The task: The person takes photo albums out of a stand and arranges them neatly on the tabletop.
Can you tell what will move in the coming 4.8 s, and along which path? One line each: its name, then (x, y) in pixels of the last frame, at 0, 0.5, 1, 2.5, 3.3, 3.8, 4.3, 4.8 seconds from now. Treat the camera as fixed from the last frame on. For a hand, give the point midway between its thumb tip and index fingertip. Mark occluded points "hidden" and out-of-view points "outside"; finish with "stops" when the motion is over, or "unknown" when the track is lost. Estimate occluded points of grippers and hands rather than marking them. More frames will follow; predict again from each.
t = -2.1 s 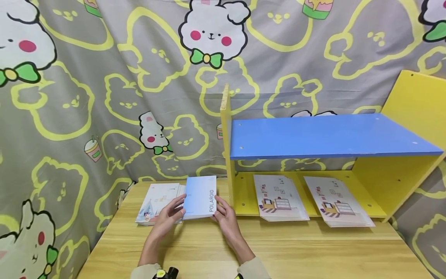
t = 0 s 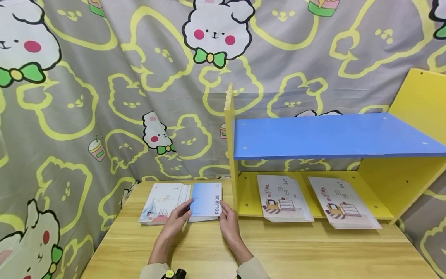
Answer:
left hand: (192, 207) (192, 207) (192, 207) (192, 201) (201, 199) (207, 199) (216, 201) (229, 203)
right hand: (221, 209) (221, 209) (221, 211) (221, 211) (237, 210) (250, 210) (264, 208) (276, 207)

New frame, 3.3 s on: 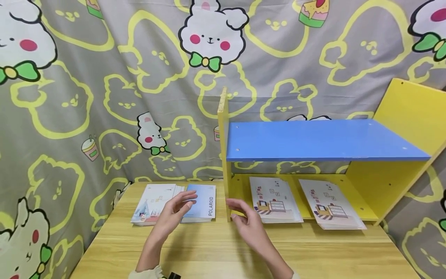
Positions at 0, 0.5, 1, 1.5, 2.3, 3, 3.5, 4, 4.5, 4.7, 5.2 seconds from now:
left hand: (193, 199) (199, 199) (208, 201) (221, 203) (242, 203) (250, 204) (252, 206) (253, 208) (255, 208) (257, 208) (258, 205)
right hand: (229, 209) (242, 209) (255, 208) (266, 207) (280, 203) (296, 208) (300, 212) (298, 218) (296, 217) (296, 215) (296, 212)

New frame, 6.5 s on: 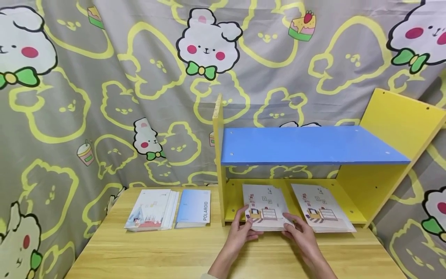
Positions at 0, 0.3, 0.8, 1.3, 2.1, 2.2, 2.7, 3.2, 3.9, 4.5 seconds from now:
left hand: (251, 214) (250, 215) (248, 214) (244, 207) (245, 207) (245, 208) (248, 210) (251, 210) (250, 209) (243, 205)
right hand: (286, 222) (285, 222) (285, 218) (284, 218) (287, 208) (287, 208) (290, 211) (294, 211) (300, 211) (296, 209)

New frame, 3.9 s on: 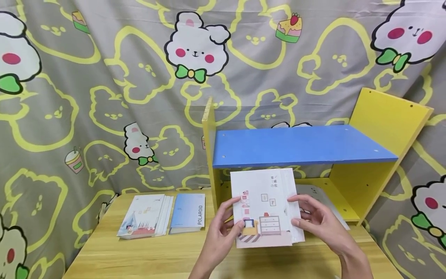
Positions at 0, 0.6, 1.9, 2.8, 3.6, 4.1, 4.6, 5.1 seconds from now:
white photo album with bedroom illustration: (266, 208) (260, 205) (248, 200) (231, 198) (208, 197) (197, 197) (188, 198) (176, 202)
left hand: (242, 211) (235, 208) (218, 202) (202, 202) (180, 201) (168, 201) (159, 206) (147, 210)
right hand: (292, 212) (288, 210) (275, 207) (259, 205) (235, 203) (222, 204) (214, 204) (203, 207)

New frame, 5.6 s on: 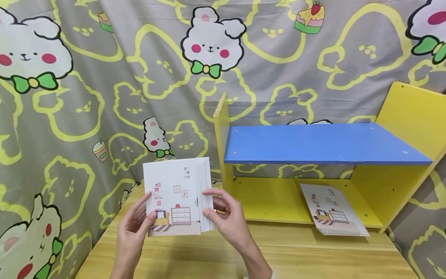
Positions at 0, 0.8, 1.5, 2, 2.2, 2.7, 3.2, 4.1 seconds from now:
white photo album with bedroom illustration: (178, 196) (165, 204) (156, 212) (150, 216) (147, 219) (140, 226) (138, 234) (138, 241)
left hand: (151, 204) (136, 213) (128, 219) (123, 223) (120, 225) (116, 231) (115, 239) (115, 243)
right hand: (202, 204) (188, 211) (180, 219) (173, 222) (170, 226) (162, 233) (159, 240) (159, 248)

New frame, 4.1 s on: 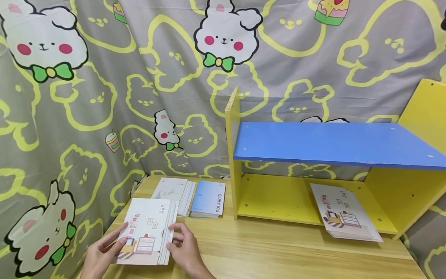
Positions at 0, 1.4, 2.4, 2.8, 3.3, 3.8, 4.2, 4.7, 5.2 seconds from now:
white photo album with bedroom illustration: (146, 231) (149, 241) (150, 244) stops
left hand: (125, 232) (128, 241) (128, 242) (128, 242) (129, 242) (130, 243) (130, 242) (131, 240) (131, 230)
right hand: (166, 239) (167, 251) (165, 253) (164, 254) (166, 254) (170, 254) (173, 254) (171, 250) (178, 243)

